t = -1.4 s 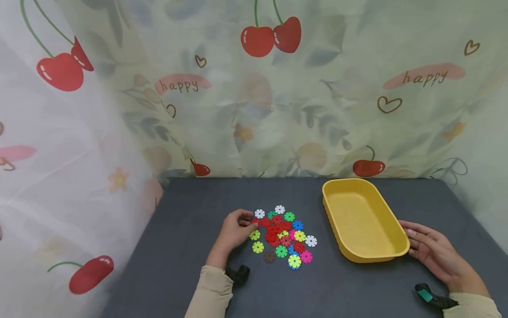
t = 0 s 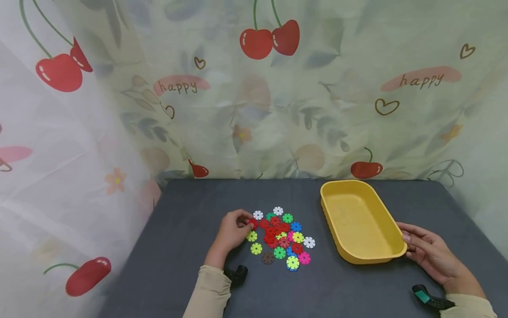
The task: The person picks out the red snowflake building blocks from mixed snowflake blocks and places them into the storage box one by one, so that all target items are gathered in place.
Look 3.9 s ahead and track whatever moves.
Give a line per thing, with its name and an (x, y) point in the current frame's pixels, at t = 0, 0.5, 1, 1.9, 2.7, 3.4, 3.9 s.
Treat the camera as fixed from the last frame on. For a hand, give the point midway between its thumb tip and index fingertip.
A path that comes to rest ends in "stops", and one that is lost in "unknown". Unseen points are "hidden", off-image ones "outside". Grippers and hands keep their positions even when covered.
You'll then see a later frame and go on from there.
red snowflake block: (253, 223) (270, 222) (312, 225) (344, 230) (367, 248) stops
left hand: (253, 219) (271, 217) (310, 221) (341, 226) (331, 224) (289, 215) (268, 210)

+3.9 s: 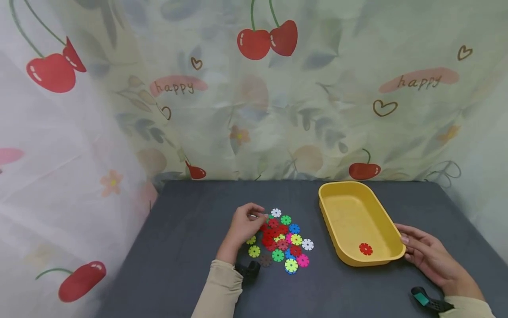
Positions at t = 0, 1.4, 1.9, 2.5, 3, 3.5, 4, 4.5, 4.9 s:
red snowflake block: (264, 227) (263, 226) (261, 225) (268, 221) (284, 221) (309, 229) (333, 237) (342, 237) (370, 244)
left hand: (266, 212) (264, 222) (264, 221) (270, 218) (286, 219) (310, 226) (332, 232) (341, 233) (341, 234)

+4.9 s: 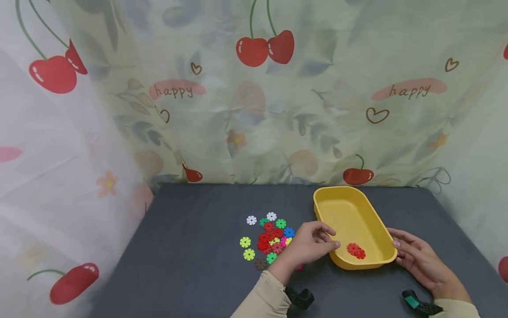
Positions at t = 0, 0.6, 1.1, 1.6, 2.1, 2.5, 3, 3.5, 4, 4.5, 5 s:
red snowflake block: (264, 238) (264, 238) (264, 238) (264, 238) (264, 238) (264, 238) (263, 236) (262, 236) (260, 234) (266, 229) (284, 227)
left hand: (335, 237) (317, 231) (286, 223) (268, 218) (265, 224) (266, 231) (265, 234) (266, 235) (265, 233) (269, 227) (288, 225)

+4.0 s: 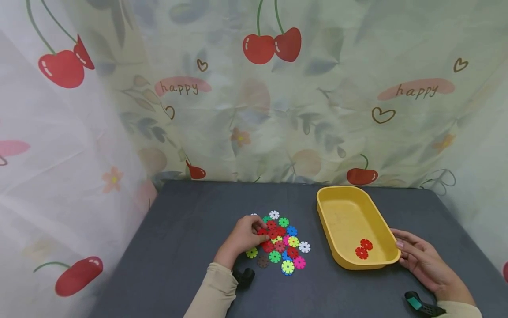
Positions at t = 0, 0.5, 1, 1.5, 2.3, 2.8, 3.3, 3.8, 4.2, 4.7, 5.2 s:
red snowflake block: (263, 232) (269, 227) (287, 225) (307, 227) (334, 228) (343, 244) stops
left hand: (267, 231) (272, 225) (291, 223) (313, 225) (337, 226) (335, 226) (321, 224) (297, 222) (278, 221) (267, 225) (266, 234)

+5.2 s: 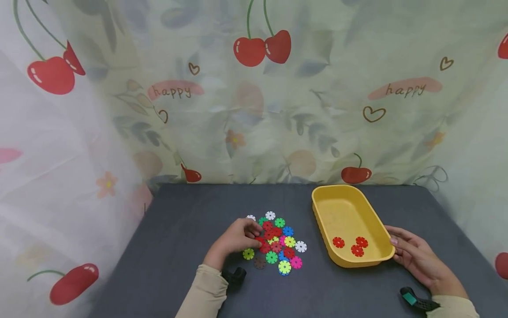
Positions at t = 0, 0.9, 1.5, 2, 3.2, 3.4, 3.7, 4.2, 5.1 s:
red snowflake block: (260, 241) (258, 241) (257, 239) (264, 235) (308, 233) (316, 235) (324, 234) (332, 233) (341, 254)
left hand: (262, 235) (262, 240) (261, 238) (267, 234) (311, 231) (318, 233) (326, 233) (335, 232) (334, 232)

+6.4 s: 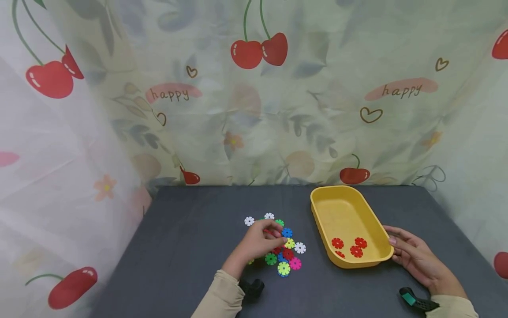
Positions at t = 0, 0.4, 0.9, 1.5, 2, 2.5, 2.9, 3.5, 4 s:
red snowflake block: (263, 249) (263, 249) (263, 249) (264, 247) (263, 244) (262, 241) (262, 240) (269, 235) (301, 233)
left hand: (284, 233) (272, 230) (266, 238) (266, 243) (265, 239) (265, 239) (263, 239) (272, 232) (303, 229)

